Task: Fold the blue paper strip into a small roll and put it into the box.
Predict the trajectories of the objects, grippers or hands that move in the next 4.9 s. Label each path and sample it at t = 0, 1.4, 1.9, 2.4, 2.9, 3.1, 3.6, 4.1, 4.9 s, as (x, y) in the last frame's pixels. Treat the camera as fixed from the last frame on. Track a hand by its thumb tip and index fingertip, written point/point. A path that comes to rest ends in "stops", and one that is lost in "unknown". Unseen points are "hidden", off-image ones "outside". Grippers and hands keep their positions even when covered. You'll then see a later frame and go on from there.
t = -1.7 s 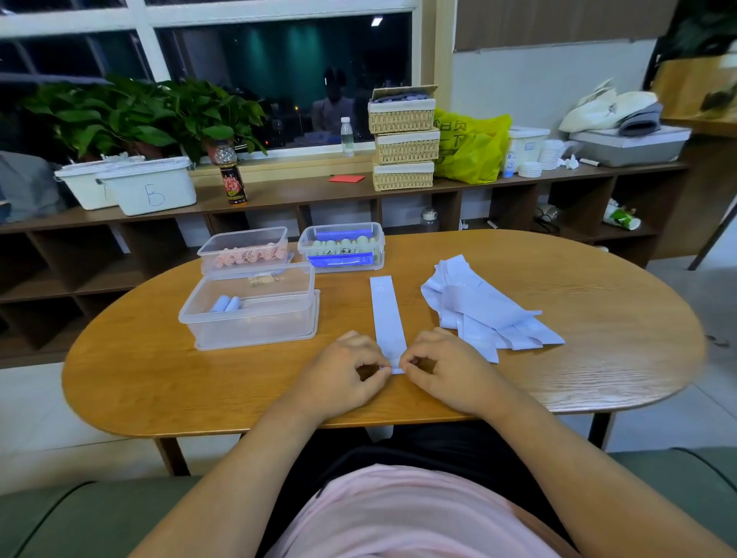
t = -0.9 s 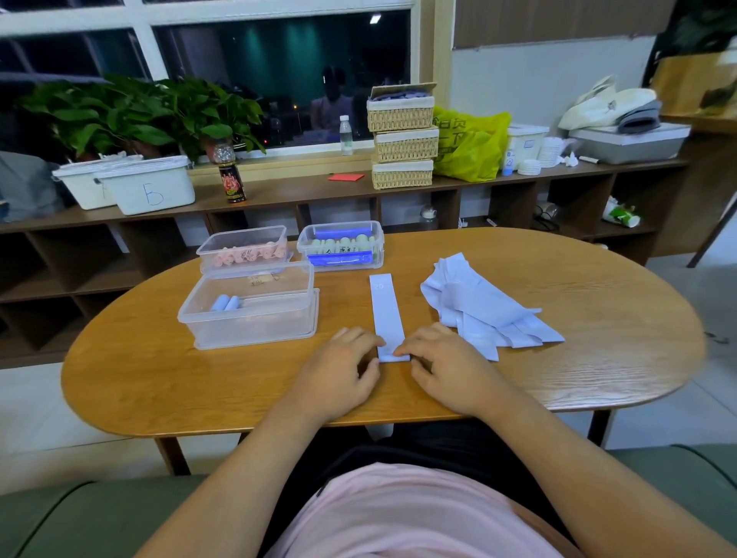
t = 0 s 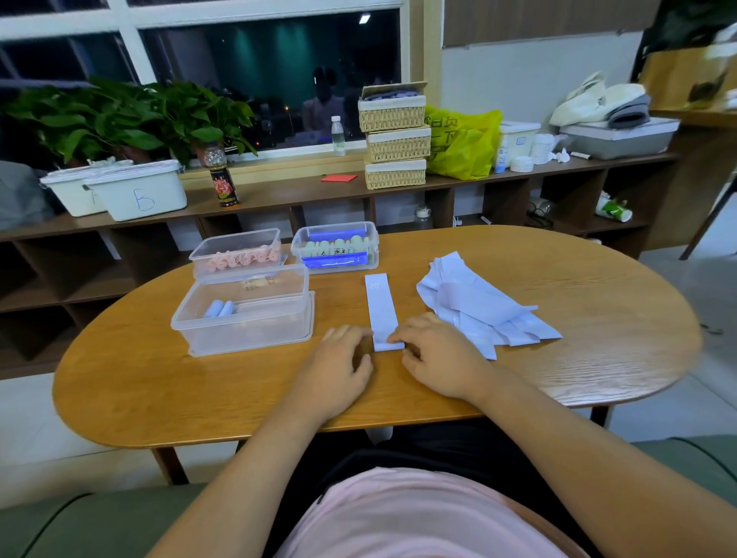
left hand: (370, 353)/(374, 330) (368, 341)/(376, 325) (368, 350)/(383, 335) (369, 345)/(373, 315) (368, 346)/(372, 315) (369, 347)/(377, 329) (375, 347)/(381, 315) (372, 347)/(371, 314) (375, 346)/(381, 319)
right hand: (404, 351)/(389, 341) (395, 334)/(387, 330) (394, 342)/(383, 330) (407, 339)/(391, 325) (395, 334)/(392, 328) (396, 340)/(394, 337) (406, 339)/(393, 331) (394, 329)/(391, 320) (404, 339)/(393, 334)

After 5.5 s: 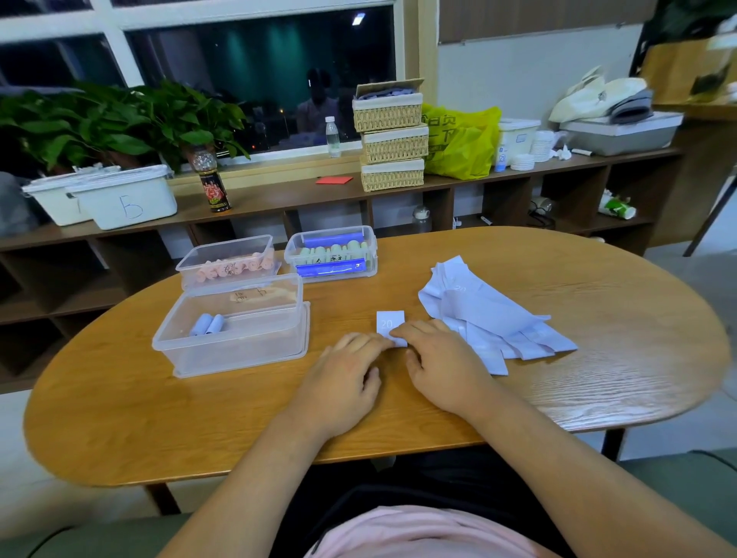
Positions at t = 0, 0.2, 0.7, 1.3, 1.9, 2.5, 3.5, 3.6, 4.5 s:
light blue paper strip: (390, 328) (390, 326) (394, 319) (394, 327) (401, 322) (396, 339) (401, 333) (400, 335) (323, 304)
left hand: (374, 366)/(395, 338) (375, 361)/(394, 331) (389, 326)/(392, 310) (390, 332)/(386, 302) (413, 350)/(393, 301) (411, 354)/(401, 317) (409, 352)/(397, 317) (408, 351)/(396, 321) (221, 333)/(215, 323)
right hand: (412, 353)/(392, 333) (421, 351)/(396, 322) (432, 345)/(410, 313) (404, 338)/(403, 314) (409, 323)/(395, 313) (390, 339)/(382, 343) (398, 336)/(397, 326) (398, 337)/(398, 327) (326, 309)/(328, 292)

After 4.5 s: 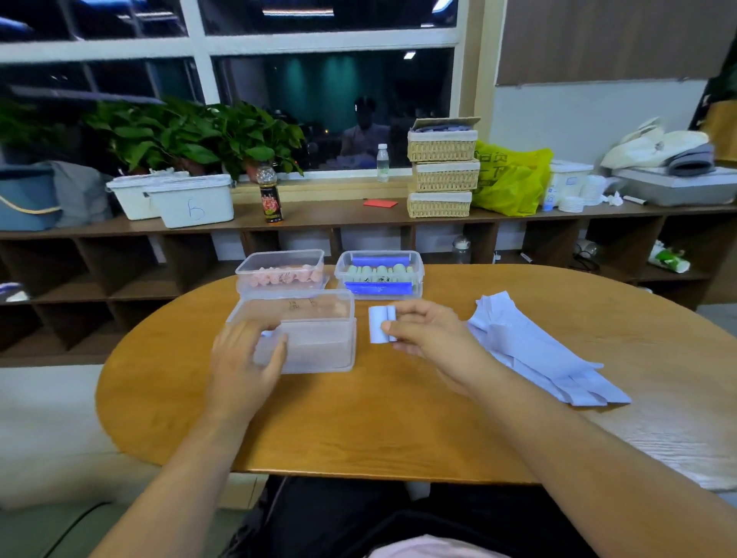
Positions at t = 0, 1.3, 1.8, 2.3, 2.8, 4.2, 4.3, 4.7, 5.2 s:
light blue paper strip: (381, 323) (279, 328) (288, 327) stops
light blue paper strip: (537, 346) (537, 346) (537, 346) (537, 346) (512, 338) (425, 382) (421, 373) stops
left hand: (282, 338)/(276, 327) (230, 331)/(234, 344) (230, 331)/(236, 334) (411, 373)/(411, 369) (440, 358)/(441, 355) (403, 335)/(408, 319) (398, 331)/(411, 321) (398, 340)/(402, 320) (392, 375)/(403, 357)
right hand: (384, 328)/(385, 312) (279, 321)/(290, 318) (282, 311)/(288, 314) (440, 335)/(437, 338) (512, 335)/(517, 346) (450, 407)/(436, 375) (453, 402)/(436, 382) (439, 424)/(434, 409) (436, 439)/(428, 418)

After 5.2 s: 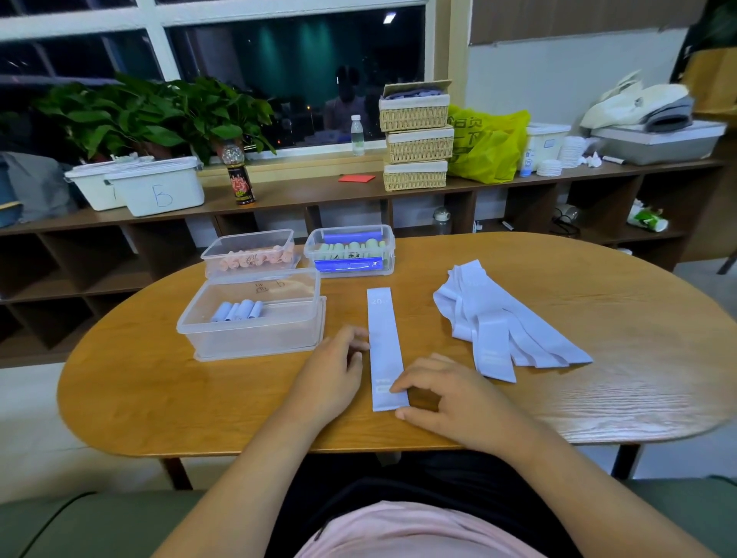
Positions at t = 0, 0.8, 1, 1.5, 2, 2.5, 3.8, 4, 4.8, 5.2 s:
light blue paper strip: (385, 349) (384, 340) (385, 342) (386, 345) (385, 345) (385, 344) (384, 336) (384, 334) (382, 325) (382, 322)
left hand: (359, 350)/(369, 332) (378, 388)/(389, 374) (382, 390)/(389, 382) (387, 406)/(388, 402) (390, 401)/(391, 396) (394, 401)/(388, 400) (376, 388)/(384, 377) (377, 389)/(384, 374) (379, 377)/(382, 350) (380, 362)/(381, 338)
right hand: (398, 410)/(391, 390) (401, 380)/(394, 369) (399, 384)/(396, 383) (403, 404)/(395, 396) (403, 398)/(394, 393) (403, 400)/(395, 397) (408, 390)/(391, 370) (421, 389)/(394, 366) (410, 365)/(389, 346) (415, 351)/(395, 348)

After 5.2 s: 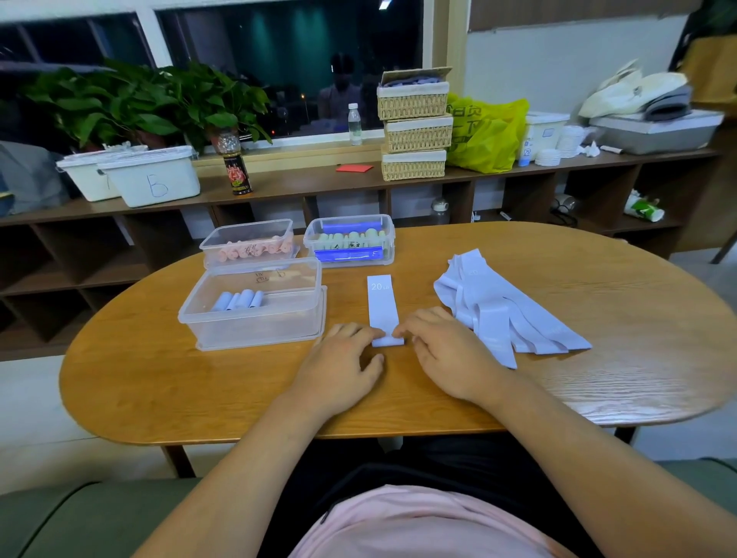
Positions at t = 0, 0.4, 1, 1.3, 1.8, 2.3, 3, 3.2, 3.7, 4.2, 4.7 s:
light blue paper strip: (383, 311) (383, 306) (389, 319) (389, 317) (389, 311) (392, 332) (391, 322) (391, 321) (392, 316) stops
left hand: (382, 350)/(383, 327) (372, 342)/(365, 306) (360, 355)/(378, 347) (363, 352)/(383, 339) (366, 346)/(375, 316) (359, 355)/(378, 345) (364, 350)/(382, 320) (365, 352)/(384, 329) (373, 352)/(398, 327) (394, 318)/(394, 301) (394, 320)/(398, 300)
right hand: (417, 339)/(397, 336) (402, 338)/(391, 324) (396, 348)/(398, 346) (396, 340)/(392, 327) (397, 338)/(389, 322) (402, 357)/(399, 350) (404, 346)/(396, 334) (404, 345)/(394, 325) (412, 340)/(399, 314) (430, 337)/(408, 310) (412, 324)/(412, 295)

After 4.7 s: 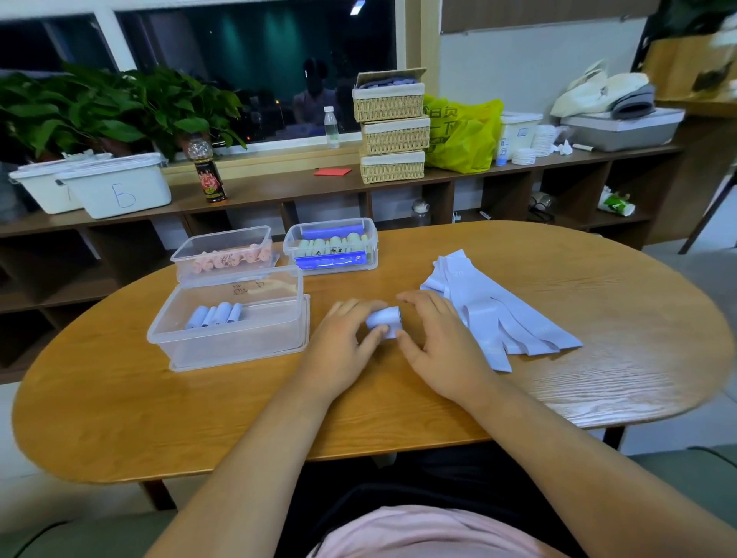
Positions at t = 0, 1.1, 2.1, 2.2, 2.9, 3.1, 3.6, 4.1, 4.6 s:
light blue paper strip: (385, 320) (386, 326) (390, 334) (392, 333) (362, 297) (318, 277) (226, 295) (238, 312) (234, 311)
left hand: (382, 327)/(385, 306) (407, 349)/(390, 300) (398, 351)/(391, 311) (406, 352)/(393, 303) (354, 333)/(333, 285) (258, 324)/(248, 299) (182, 320)/(182, 316) (183, 323)/(184, 315) (184, 322)/(189, 315)
right hand: (402, 331)/(400, 300) (398, 325)/(377, 317) (389, 335)/(388, 331) (390, 335)/(390, 330) (368, 296)/(366, 289) (328, 274)/(331, 270) (237, 292)/(241, 287) (248, 294)/(255, 283) (249, 299)/(255, 294)

